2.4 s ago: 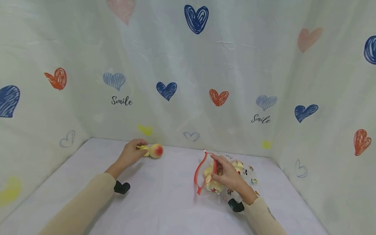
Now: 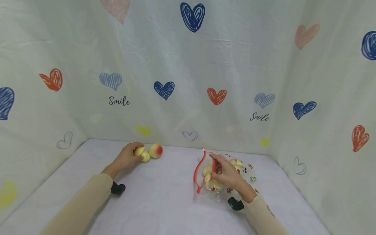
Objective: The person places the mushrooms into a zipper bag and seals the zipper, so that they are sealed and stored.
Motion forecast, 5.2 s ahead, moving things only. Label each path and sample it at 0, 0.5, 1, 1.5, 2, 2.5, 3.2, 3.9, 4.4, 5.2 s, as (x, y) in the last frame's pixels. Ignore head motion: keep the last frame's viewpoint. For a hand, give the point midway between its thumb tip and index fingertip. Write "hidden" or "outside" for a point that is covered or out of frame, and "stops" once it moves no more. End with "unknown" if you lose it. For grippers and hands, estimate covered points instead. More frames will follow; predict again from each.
pale yellow toy mushroom: (142, 153) (143, 157) (149, 162) (159, 166) (168, 168) (177, 170) (185, 172) (192, 174) (196, 175) (199, 176)
left hand: (139, 153) (141, 157) (146, 162) (157, 166) (167, 168) (176, 171) (184, 172) (191, 174) (196, 176) (197, 177)

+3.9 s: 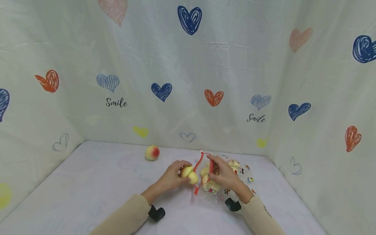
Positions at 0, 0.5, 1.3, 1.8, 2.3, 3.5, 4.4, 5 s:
pale yellow toy mushroom: (189, 175) (193, 176) (196, 177) (197, 179) (200, 181) (203, 183) (204, 183) (206, 185)
left hand: (189, 175) (193, 177) (194, 178) (193, 177) (195, 179) (198, 182) (198, 180) (201, 181)

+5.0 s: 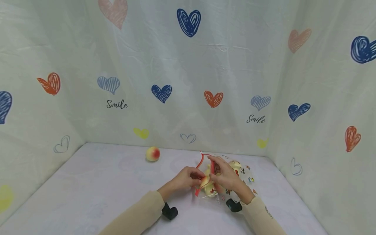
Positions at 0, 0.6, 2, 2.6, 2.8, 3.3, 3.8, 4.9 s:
left hand: (201, 182) (202, 182) (170, 163) (154, 154) (153, 153) (151, 152) (152, 153) (156, 161)

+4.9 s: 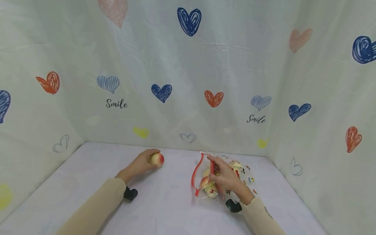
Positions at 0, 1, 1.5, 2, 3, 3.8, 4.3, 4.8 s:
yellow toy mushroom with red-tipped cap: (157, 159) (162, 163) (172, 168) (183, 173) (195, 176) (195, 177) (196, 179) (197, 180)
left hand: (156, 160) (161, 164) (173, 168) (184, 173) (196, 176) (195, 178) (194, 179) (195, 182)

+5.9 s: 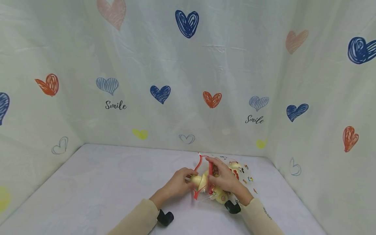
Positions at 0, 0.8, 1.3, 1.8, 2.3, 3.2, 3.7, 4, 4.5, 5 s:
yellow toy mushroom with red-tipped cap: (200, 181) (202, 182) (203, 183) (205, 183) (205, 182) (207, 183) stops
left hand: (194, 182) (194, 182) (195, 183) (198, 184) (198, 183) (199, 184) (194, 180) (190, 179) (187, 176) (187, 174)

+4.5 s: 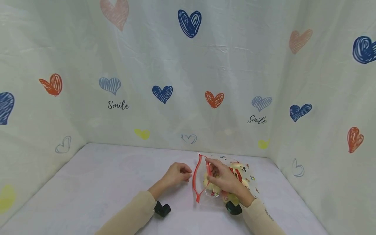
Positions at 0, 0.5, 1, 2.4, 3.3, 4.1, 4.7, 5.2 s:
left hand: (189, 176) (189, 174) (188, 171) (198, 159) stops
right hand: (204, 170) (205, 170) (205, 167) (201, 153) stops

